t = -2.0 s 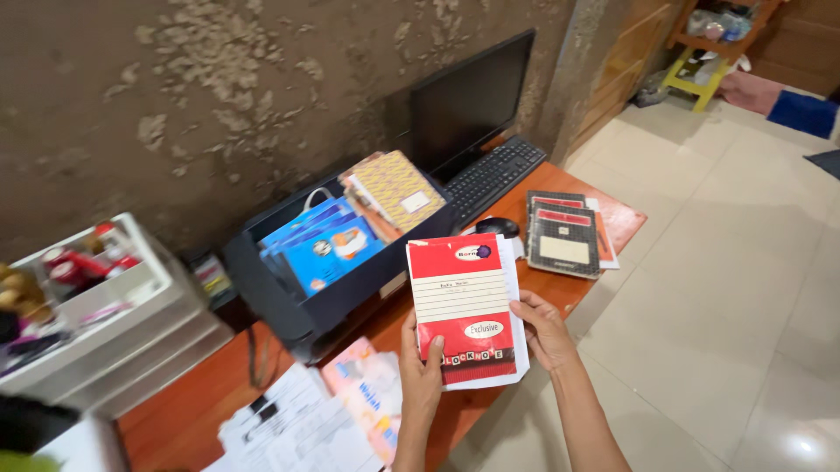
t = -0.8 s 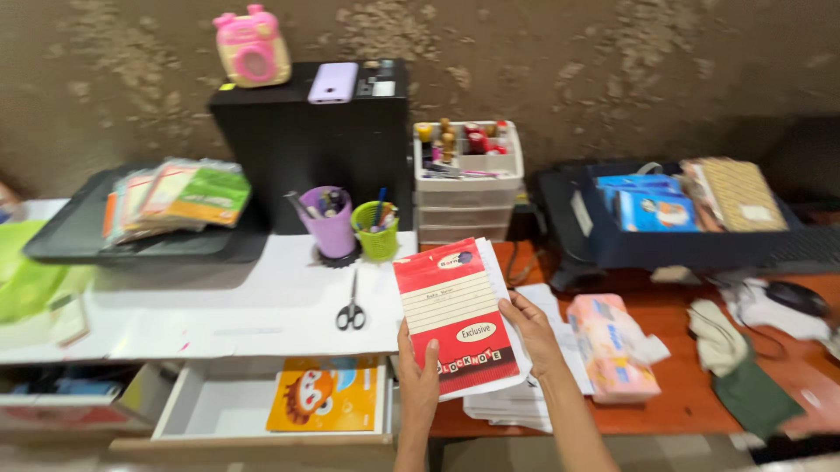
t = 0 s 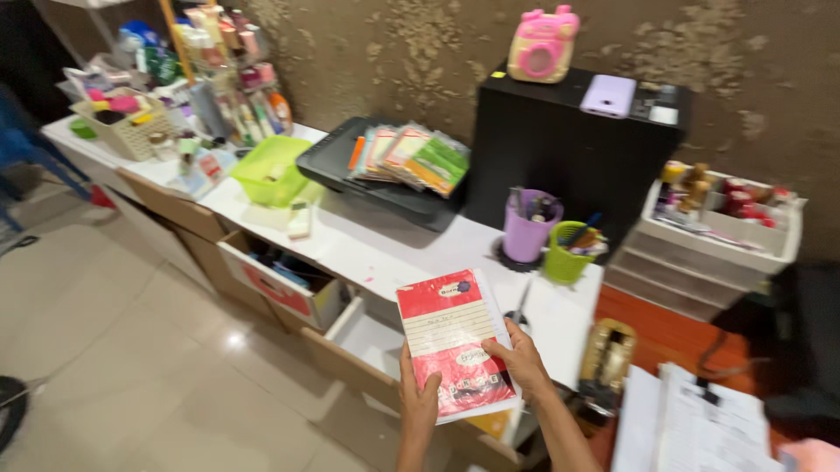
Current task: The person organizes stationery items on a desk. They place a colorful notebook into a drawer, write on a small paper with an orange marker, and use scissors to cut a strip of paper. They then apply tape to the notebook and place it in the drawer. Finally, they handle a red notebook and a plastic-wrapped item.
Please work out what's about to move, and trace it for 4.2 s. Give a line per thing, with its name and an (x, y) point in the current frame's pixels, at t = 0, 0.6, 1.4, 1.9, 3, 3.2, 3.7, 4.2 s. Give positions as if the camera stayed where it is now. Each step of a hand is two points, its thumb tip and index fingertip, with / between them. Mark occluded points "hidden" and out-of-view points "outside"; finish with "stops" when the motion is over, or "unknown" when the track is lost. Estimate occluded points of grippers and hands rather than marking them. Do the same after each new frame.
red Blocknote notebook: (455, 344) (340, 319) (312, 217) (320, 177) (329, 166) stops
left hand: (436, 375)/(409, 339) (316, 339)/(289, 316) (288, 223)/(269, 206) (295, 177)/(282, 162) (352, 202)/(356, 193) (393, 261)/(399, 255) (415, 308)/(428, 288) (414, 299)/(417, 300)
right hand: (483, 341)/(483, 322) (355, 308)/(360, 300) (325, 223)/(342, 199) (331, 189)/(340, 182) (390, 228)/(396, 228) (437, 285)/(441, 283) (435, 321)/(442, 296) (421, 305)/(422, 302)

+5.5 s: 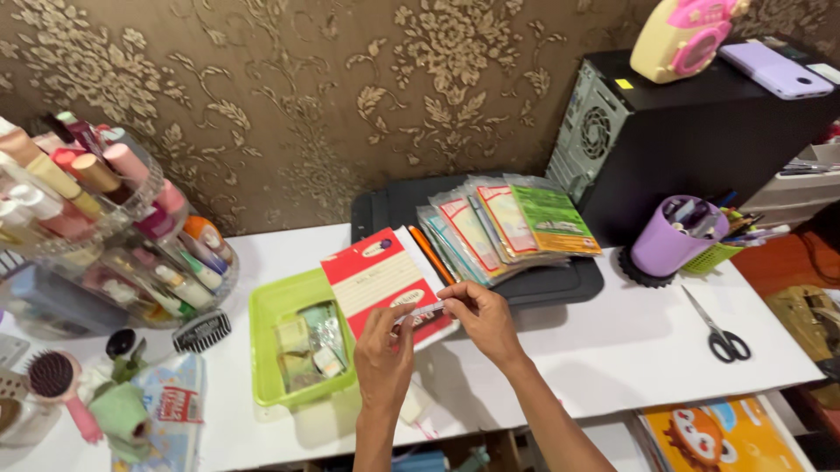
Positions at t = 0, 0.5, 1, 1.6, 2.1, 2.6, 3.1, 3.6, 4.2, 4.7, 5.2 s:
long white paper strip: (423, 312) (374, 290) (349, 306) (352, 293) (352, 293) stops
orange pen: (430, 254) (430, 254) (424, 250) (436, 245) (447, 272) (438, 273) stops
left hand: (411, 317)/(410, 305) (377, 307)/(378, 293) (375, 315)/(379, 291) (375, 318)/(380, 291) (385, 324)/(378, 287) stops
right hand: (448, 302)/(443, 297) (400, 285)/(401, 280) (437, 266)/(434, 257) (419, 260)/(426, 251) (409, 277)/(411, 271) (401, 279)/(405, 275) stops

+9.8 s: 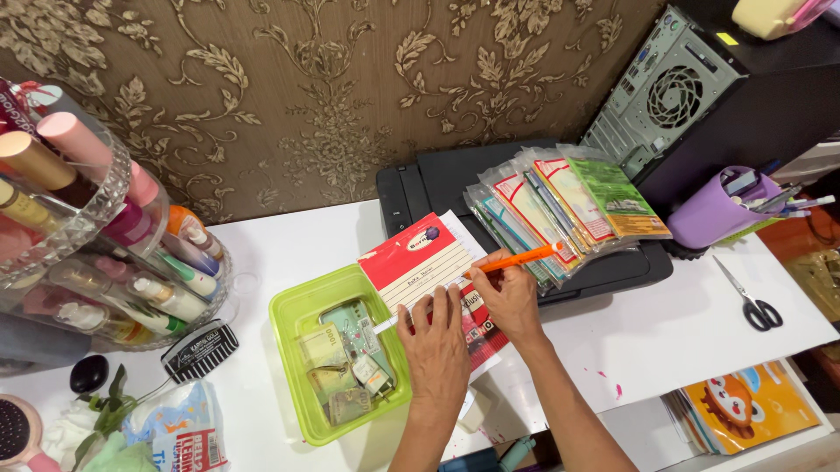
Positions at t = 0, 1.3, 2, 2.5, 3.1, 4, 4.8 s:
long white paper strip: (420, 302) (421, 306) (436, 306) (434, 315) (572, 318) (711, 345) (679, 328)
orange pen: (514, 260) (470, 252) (468, 263) stops
left hand: (457, 330)/(449, 287) (439, 315)/(452, 287) (427, 306)/(383, 269) (414, 327)/(406, 313) (573, 335)/(578, 311) (710, 346)/(705, 353) (689, 327)/(680, 329)
right hand: (473, 269)/(478, 268) (486, 284)/(490, 266) (478, 302)/(463, 286) (476, 317)/(461, 299) (595, 315)/(580, 301) (737, 346)/(733, 336) (745, 330)/(758, 323)

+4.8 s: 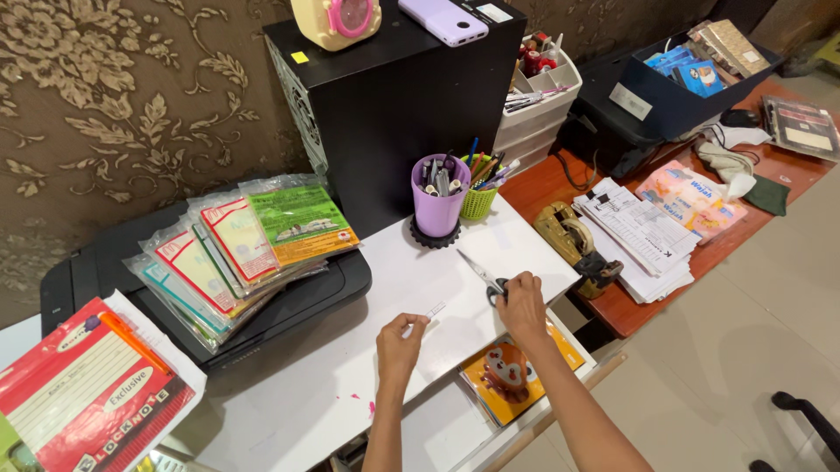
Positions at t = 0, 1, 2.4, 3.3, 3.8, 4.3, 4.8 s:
long white paper strip: (420, 323) (417, 315) (419, 321) (391, 309) (383, 322) stops
black-handled scissors: (491, 282) (453, 347) (453, 351) (477, 293) stops
left hand: (423, 319)/(423, 322) (419, 311)/(425, 313) (422, 317)/(427, 321) (400, 323)/(388, 300) (440, 332)/(434, 309) (426, 341)/(436, 324) (418, 338)/(426, 330)
right hand: (498, 298)/(507, 288) (452, 360)/(466, 369) (453, 368)/(463, 373) (477, 313)/(498, 301) (481, 315)/(493, 303) (451, 327)/(434, 316) (481, 362)/(452, 333)

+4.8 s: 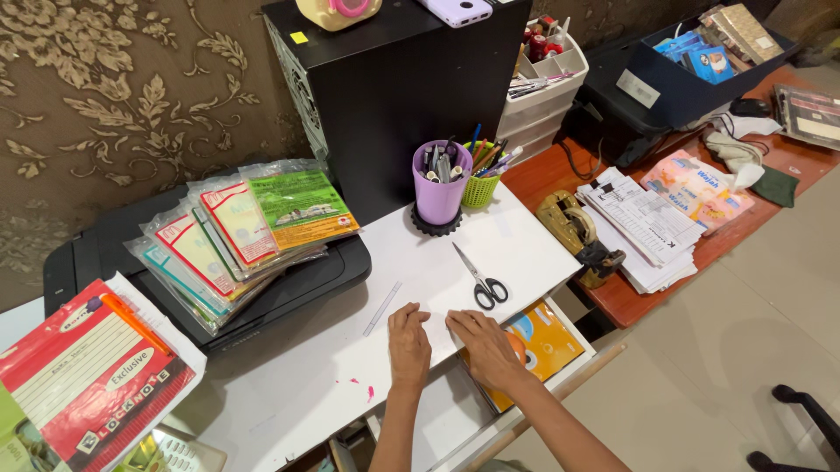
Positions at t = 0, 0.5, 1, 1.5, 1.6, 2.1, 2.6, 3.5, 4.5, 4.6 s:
left hand: (417, 325)/(425, 317) (416, 328)/(425, 322) (428, 336)/(432, 326) (416, 332)/(424, 322) (423, 331)/(429, 321) (519, 309)/(523, 298) (601, 279)/(600, 261) (606, 271)/(602, 256) (613, 268)/(620, 255) (613, 268)/(620, 255)
right hand: (479, 350)/(451, 320) (465, 351)/(460, 347) (456, 318)/(458, 319) (476, 313)/(474, 307) (485, 311)/(483, 304) (588, 282)/(592, 277) (604, 254)/(607, 255) (614, 253)/(616, 255) (611, 272)/(608, 275) (612, 271)/(608, 275)

